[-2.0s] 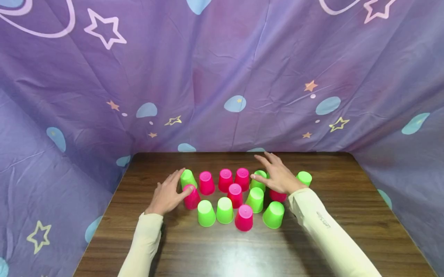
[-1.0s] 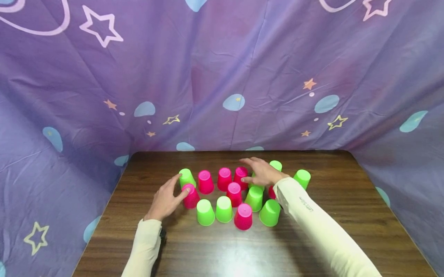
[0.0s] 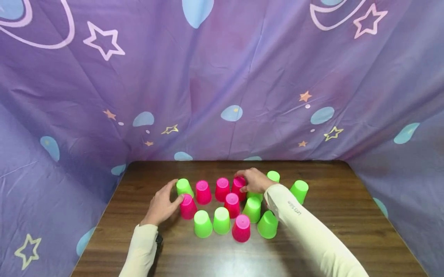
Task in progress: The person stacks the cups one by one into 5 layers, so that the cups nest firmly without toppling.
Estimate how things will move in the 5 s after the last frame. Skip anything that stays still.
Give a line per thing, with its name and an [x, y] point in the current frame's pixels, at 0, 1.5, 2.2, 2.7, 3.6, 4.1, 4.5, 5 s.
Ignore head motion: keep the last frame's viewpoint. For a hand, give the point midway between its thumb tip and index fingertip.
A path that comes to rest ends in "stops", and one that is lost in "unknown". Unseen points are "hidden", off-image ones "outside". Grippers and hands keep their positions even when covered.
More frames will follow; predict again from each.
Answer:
pink plastic cup: [239, 187] [237, 177] [236, 172] [237, 170] stops
right hand: [244, 183] [242, 170] [242, 165] [243, 163] [244, 162] [244, 162] [245, 158] [248, 156]

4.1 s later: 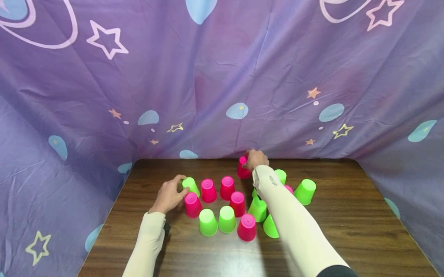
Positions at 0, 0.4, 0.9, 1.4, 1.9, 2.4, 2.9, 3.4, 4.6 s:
green plastic cup: [190, 186] [190, 186] [191, 185] [192, 182] [197, 174] [208, 169] [212, 167] [218, 165] [226, 166]
left hand: [196, 182] [196, 181] [197, 181] [198, 177] [203, 169] [214, 164] [218, 163] [224, 161] [232, 162]
right hand: [250, 160] [251, 156] [254, 155] [258, 160] [263, 170] [266, 181] [271, 192] [276, 199] [278, 210]

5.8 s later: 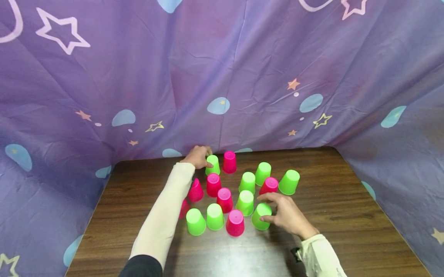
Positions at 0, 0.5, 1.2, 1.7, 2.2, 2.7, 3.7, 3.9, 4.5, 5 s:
green plastic cup: [262, 216] [262, 216] [262, 216] [262, 216] [261, 216] [262, 214] [263, 203] [263, 199] [263, 188] [260, 179]
left hand: [219, 160] [218, 160] [215, 157] [206, 157] [197, 169] [189, 181] [187, 193] [186, 194] stops
right hand: [265, 207] [265, 208] [266, 209] [266, 208] [265, 208] [266, 205] [268, 195] [268, 192] [267, 180] [265, 171]

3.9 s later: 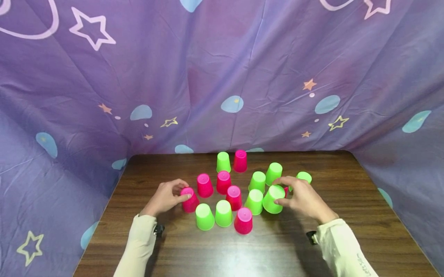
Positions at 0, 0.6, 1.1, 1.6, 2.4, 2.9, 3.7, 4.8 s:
green plastic cup: [273, 199] [274, 187] [271, 178] [267, 169] [260, 159] [261, 153] [258, 158] [257, 161]
right hand: [279, 192] [278, 181] [277, 171] [271, 161] [264, 152] [265, 146] [262, 150] [262, 154]

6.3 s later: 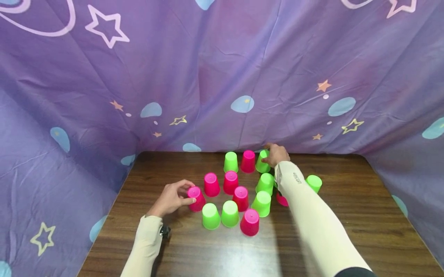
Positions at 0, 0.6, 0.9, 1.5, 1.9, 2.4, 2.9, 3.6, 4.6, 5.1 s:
pink plastic cup: [196, 199] [196, 199] [196, 199] [196, 199] [196, 199] [197, 198] [195, 197] [190, 184] [198, 166] [206, 164]
left hand: [202, 192] [203, 193] [203, 193] [203, 193] [203, 192] [202, 192] [200, 191] [196, 178] [203, 159] [211, 158]
right hand: [268, 153] [270, 150] [271, 149] [273, 150] [272, 155] [272, 162] [273, 166] [273, 171] [272, 177] [272, 178]

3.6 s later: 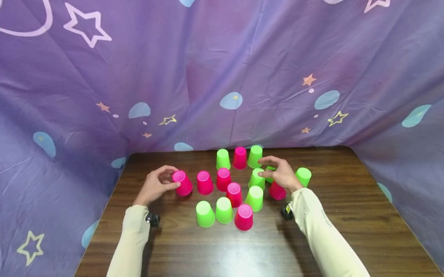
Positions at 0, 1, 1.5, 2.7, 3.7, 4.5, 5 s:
pink plastic cup: [182, 183] [190, 165] [198, 162] [208, 162] stops
green plastic cup: [257, 178] [257, 178] [257, 179] [255, 179] [256, 176] [257, 171] [257, 166]
left hand: [187, 177] [195, 158] [203, 156] [213, 156] [214, 157] [203, 158] [207, 167]

